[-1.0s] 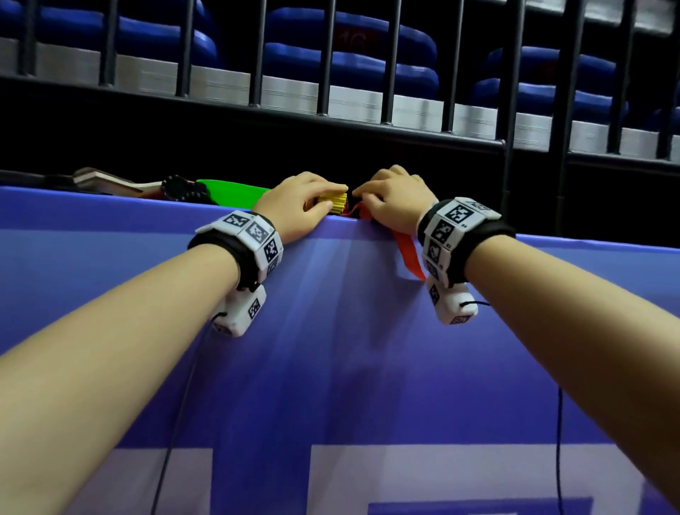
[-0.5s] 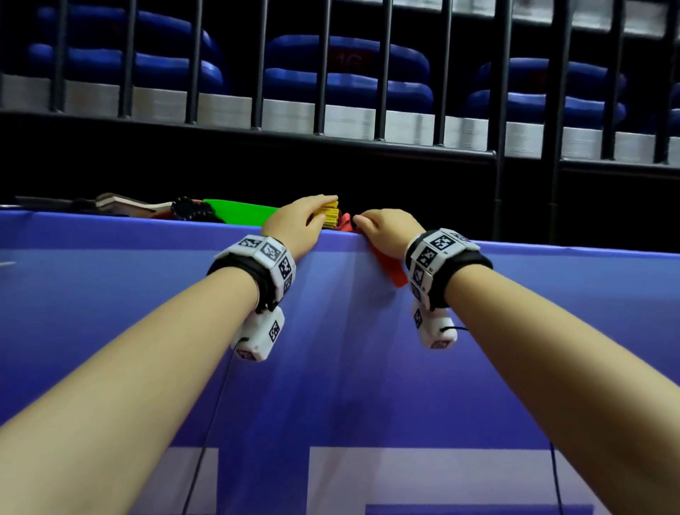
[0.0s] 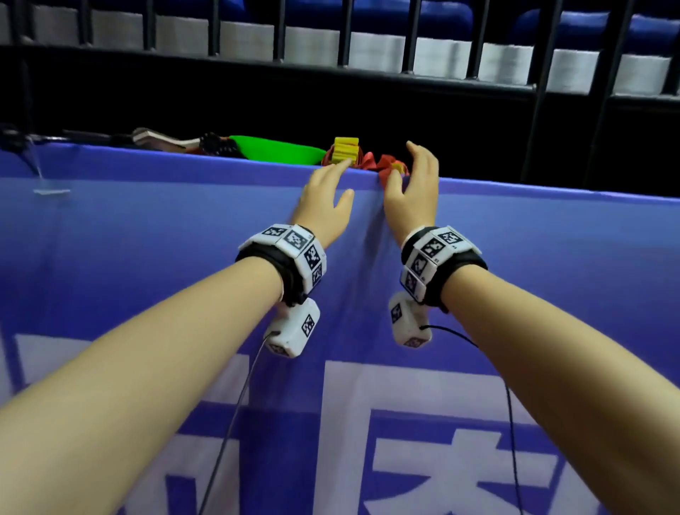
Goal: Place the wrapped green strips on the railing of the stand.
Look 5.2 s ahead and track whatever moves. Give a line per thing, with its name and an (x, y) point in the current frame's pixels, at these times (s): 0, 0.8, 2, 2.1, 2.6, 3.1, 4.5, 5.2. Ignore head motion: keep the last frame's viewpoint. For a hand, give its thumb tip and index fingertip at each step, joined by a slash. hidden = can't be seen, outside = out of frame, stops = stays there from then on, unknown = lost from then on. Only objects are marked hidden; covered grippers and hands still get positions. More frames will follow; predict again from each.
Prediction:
left hand: (346, 193)/(344, 163) outside unknown
right hand: (395, 174)/(404, 152) outside unknown

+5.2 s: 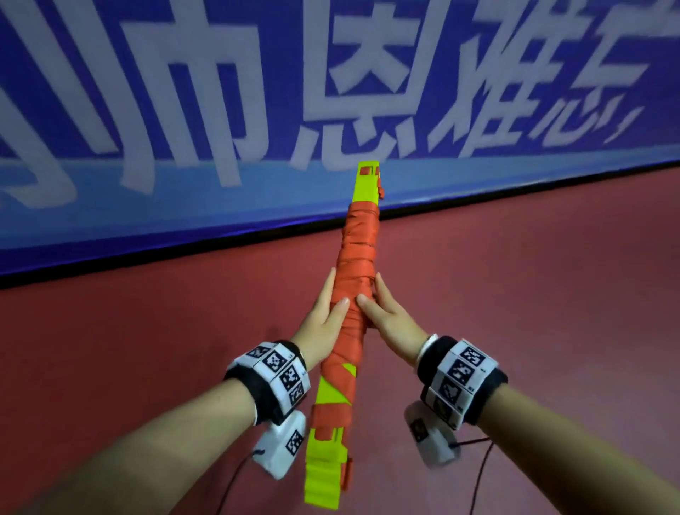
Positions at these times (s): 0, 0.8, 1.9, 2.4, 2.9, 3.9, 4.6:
yellow-green strip bundle wrapped in orange strap: (352, 303) outside outside outside outside outside outside
left hand: (344, 300)/(334, 268) outside outside outside outside outside outside
right hand: (354, 295)/(375, 272) outside outside outside outside outside outside

